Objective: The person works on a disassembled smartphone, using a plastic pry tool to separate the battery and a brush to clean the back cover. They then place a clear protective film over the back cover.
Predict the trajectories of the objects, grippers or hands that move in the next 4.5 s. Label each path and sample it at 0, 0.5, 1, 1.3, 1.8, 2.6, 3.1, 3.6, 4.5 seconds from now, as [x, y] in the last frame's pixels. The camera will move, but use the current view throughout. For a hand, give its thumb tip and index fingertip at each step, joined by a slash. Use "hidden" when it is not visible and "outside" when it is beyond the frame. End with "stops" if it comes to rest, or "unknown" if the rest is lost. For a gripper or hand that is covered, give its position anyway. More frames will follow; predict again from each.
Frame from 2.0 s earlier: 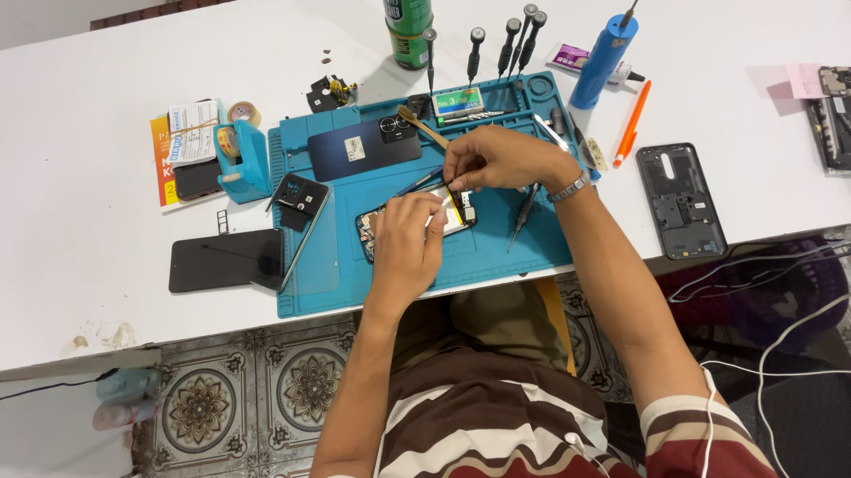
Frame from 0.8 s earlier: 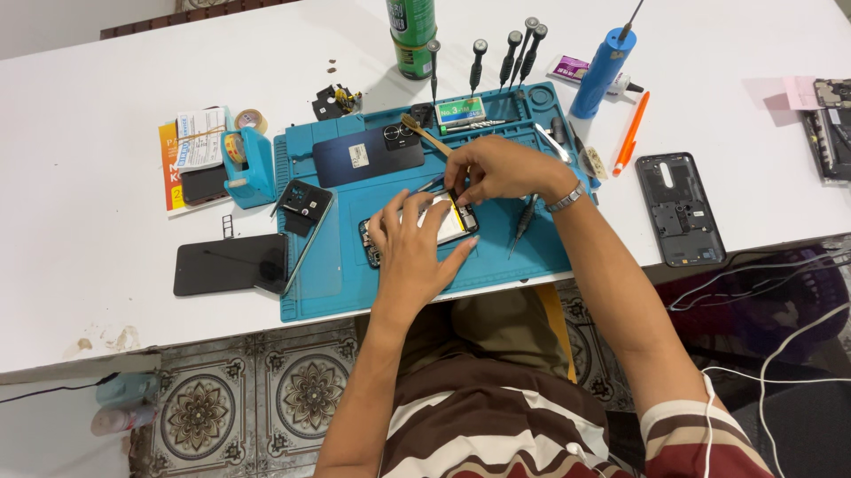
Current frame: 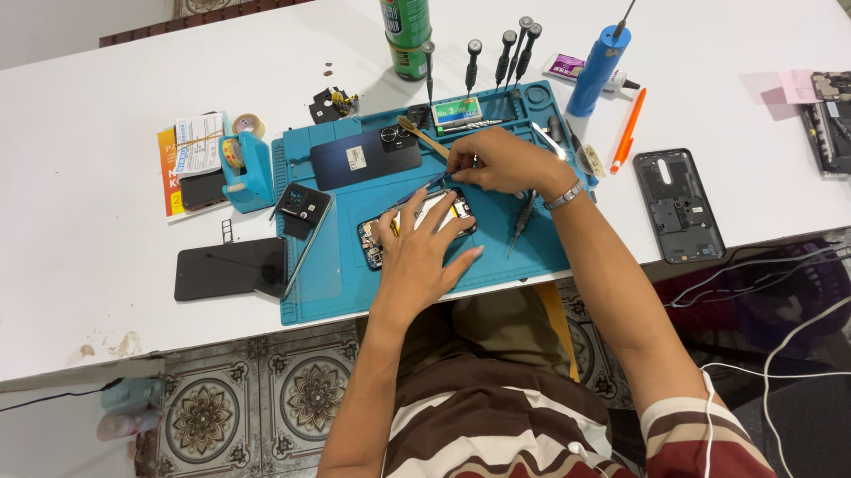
opened smartphone with white battery: [418, 228] [418, 228] [418, 228] [418, 228] [418, 228] [412, 259] [443, 249] [450, 241] [432, 233]
left hand: [480, 254]/[470, 226] [482, 266]/[464, 229] [477, 273]/[456, 251] [475, 274]/[459, 248] [390, 248]/[368, 220] [389, 250]/[376, 245] [399, 290]/[390, 286] [426, 290]/[400, 259] [440, 283]/[413, 244]
right hand: [457, 180]/[453, 172] [454, 187]/[451, 181] [449, 201]/[449, 194] [450, 204]/[449, 198] [437, 210]/[424, 198] [433, 236]/[436, 227] [451, 277]/[461, 264] [473, 274]/[476, 262] [481, 267]/[476, 252]

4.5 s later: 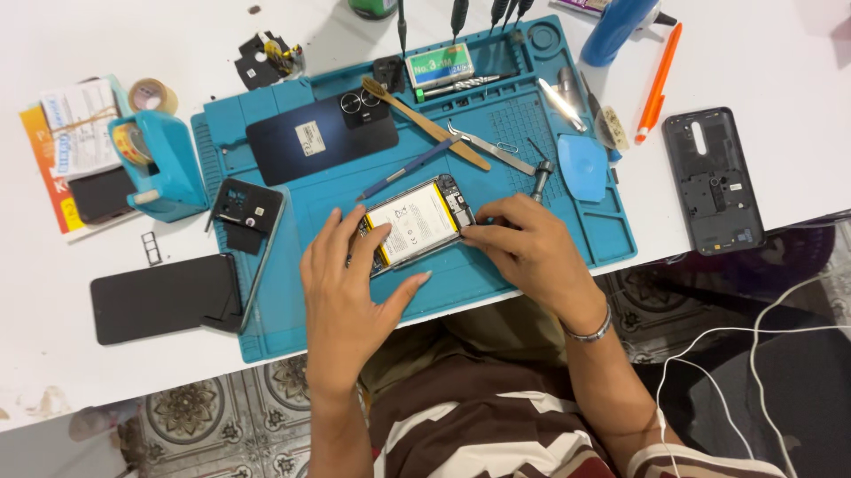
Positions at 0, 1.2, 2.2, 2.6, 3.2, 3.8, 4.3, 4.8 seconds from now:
opened smartphone with white battery: [410, 226] [422, 222] [426, 220] [424, 213] [426, 213] [421, 219] stops
left hand: [424, 275]/[383, 228] [435, 269]/[410, 230] [442, 254]/[434, 228] [439, 246]/[433, 227] [448, 254]/[437, 222] [436, 265]/[397, 218] [441, 253]/[399, 201] [668, 423]/[648, 383]
right hand: [475, 247]/[467, 230] [487, 237]/[482, 222] [494, 246]/[489, 229] [487, 245]/[481, 228] [488, 250]/[484, 232] [436, 176]/[419, 124] [492, 232]/[411, 115] [490, 228]/[416, 107]

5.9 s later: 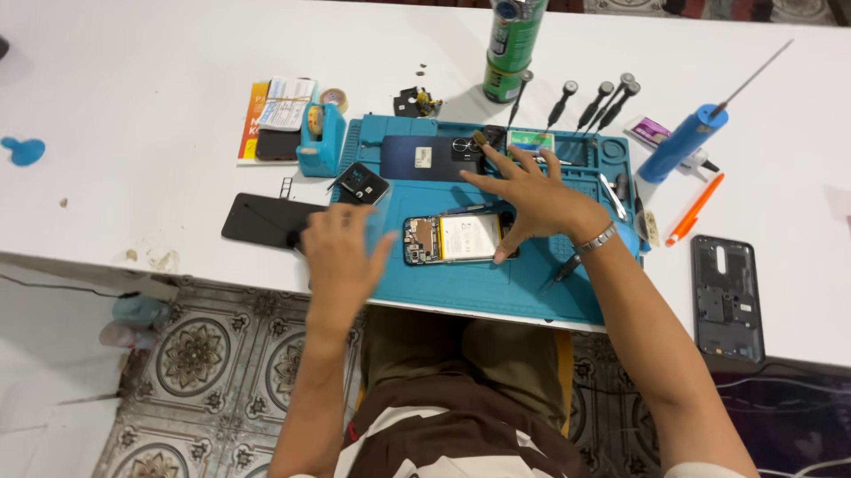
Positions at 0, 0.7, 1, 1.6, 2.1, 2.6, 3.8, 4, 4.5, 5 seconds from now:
phone midframe with black camera plate: [360, 186] [407, 159] [388, 148] [420, 233] [420, 238] stops
thin blue pry tool: [468, 208] [468, 208] [468, 208] [472, 208] [475, 207] [477, 192] stops
left hand: [395, 239]/[371, 213] [433, 186]/[429, 183] [443, 252]/[440, 226] [438, 267]/[419, 205] [440, 275]/[420, 207] [439, 273]/[427, 218] [440, 277]/[420, 218] [437, 271]/[422, 218] stops
right hand: [502, 271]/[462, 176] [452, 232]/[448, 209] [483, 175]/[487, 169] [496, 201]/[499, 199] [496, 220]/[500, 207] [515, 199]/[515, 190] [513, 246]/[509, 219] [512, 247]/[509, 219] [507, 252]/[509, 220] [508, 240]/[508, 216]

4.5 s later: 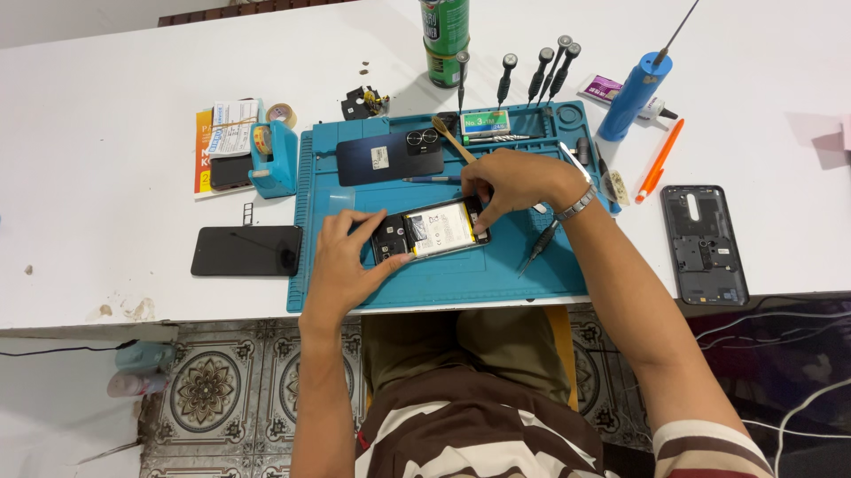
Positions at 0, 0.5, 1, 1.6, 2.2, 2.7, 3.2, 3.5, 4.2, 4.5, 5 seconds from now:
opened smartphone with white battery: [429, 231] [431, 231] [431, 230] [434, 230] [434, 231] [422, 206] [429, 200] [430, 204] [429, 203] [424, 202] [434, 205]
phone midframe with black camera plate: [391, 239] [393, 238] [402, 231] [408, 234] [402, 234] [391, 240] [407, 242] [405, 245] [405, 245] [404, 245] [420, 249]
left hand: [412, 265]/[383, 216] [413, 262]/[385, 213] [414, 262]/[387, 224] [416, 262]/[406, 209] [413, 266]/[400, 211] [381, 210]/[392, 204] [371, 212]/[403, 191] [371, 214]/[404, 196] [374, 215]/[402, 195] [372, 216]/[396, 190] [391, 222]/[422, 201]
right hand: [479, 235]/[477, 202] [478, 222]/[476, 198] [477, 211]/[473, 197] [481, 231]/[474, 196] [479, 233]/[477, 199] [451, 163]/[441, 152] [466, 105]/[428, 144] [460, 118]/[436, 170] [442, 130]/[444, 168] [443, 136]/[450, 160] [445, 135]/[423, 140]

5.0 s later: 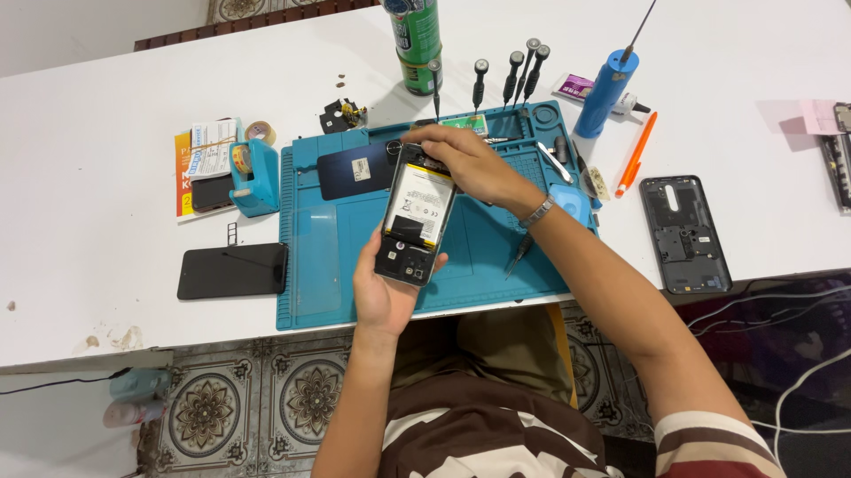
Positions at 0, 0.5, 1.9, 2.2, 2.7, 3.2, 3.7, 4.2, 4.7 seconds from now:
opened smartphone with white battery: [416, 212] [424, 215] [418, 214] [419, 215] [416, 214] [418, 215] [415, 206] [416, 207] [411, 191]
phone midframe with black camera plate: [406, 258] [414, 260] [400, 254] [403, 256] [403, 254] [404, 255] [393, 242] [393, 242] [383, 219]
left hand: [375, 232]/[405, 209] [385, 232]/[412, 204] [366, 226]/[401, 219] [368, 226]/[405, 224] [371, 226]/[404, 219] [369, 225]/[404, 218] [356, 235]/[388, 205] [353, 233]/[392, 222] [363, 229]/[401, 215]
right hand: [422, 143]/[401, 149] [413, 146]/[426, 174] [411, 146]/[432, 175] [412, 149]/[436, 177] [408, 167]/[433, 173] [400, 184]/[418, 176] [406, 167]/[429, 169] [405, 165]/[425, 168] [410, 143]/[423, 151]

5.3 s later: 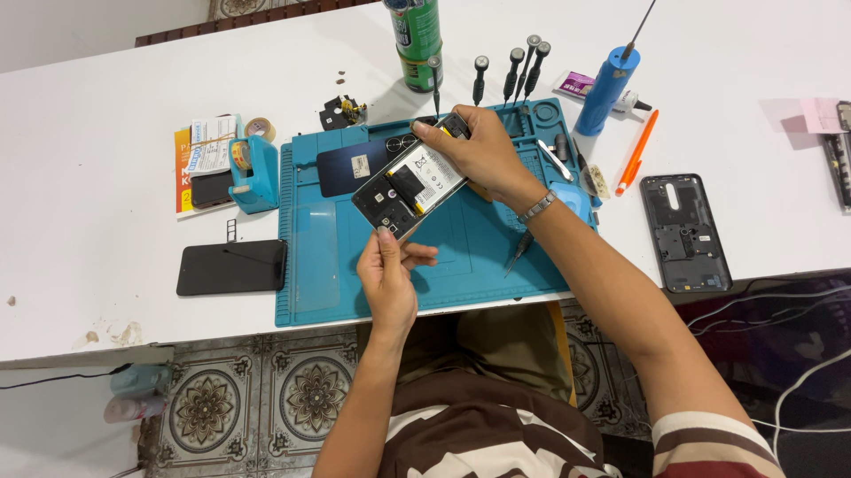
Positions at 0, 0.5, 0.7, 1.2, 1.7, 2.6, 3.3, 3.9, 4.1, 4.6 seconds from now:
opened smartphone with white battery: [416, 181] [408, 191] [408, 193] [415, 204] [422, 212] [430, 218] [424, 196] [399, 246] [412, 250] [415, 250]
phone midframe with black camera plate: [386, 206] [380, 223] [380, 224] [392, 236] [405, 252] [418, 260] [398, 233] [355, 255] [372, 257] [376, 253]
left hand: [383, 231]/[412, 229] [421, 230]/[429, 227] [422, 231]/[430, 229] [357, 237]/[394, 225] [372, 228]/[398, 236] [387, 225]/[409, 236] [357, 228]/[400, 231] [397, 278]/[330, 229] [408, 284]/[345, 236] [401, 265]/[355, 219]
right hand: [419, 130]/[427, 142] [410, 145]/[418, 154] [409, 146]/[416, 155] [408, 149]/[420, 161] [405, 181]/[432, 177] [407, 183]/[421, 181] [420, 139]/[432, 157] [433, 226]/[442, 211] [445, 236]/[451, 218] [429, 183]/[445, 176]

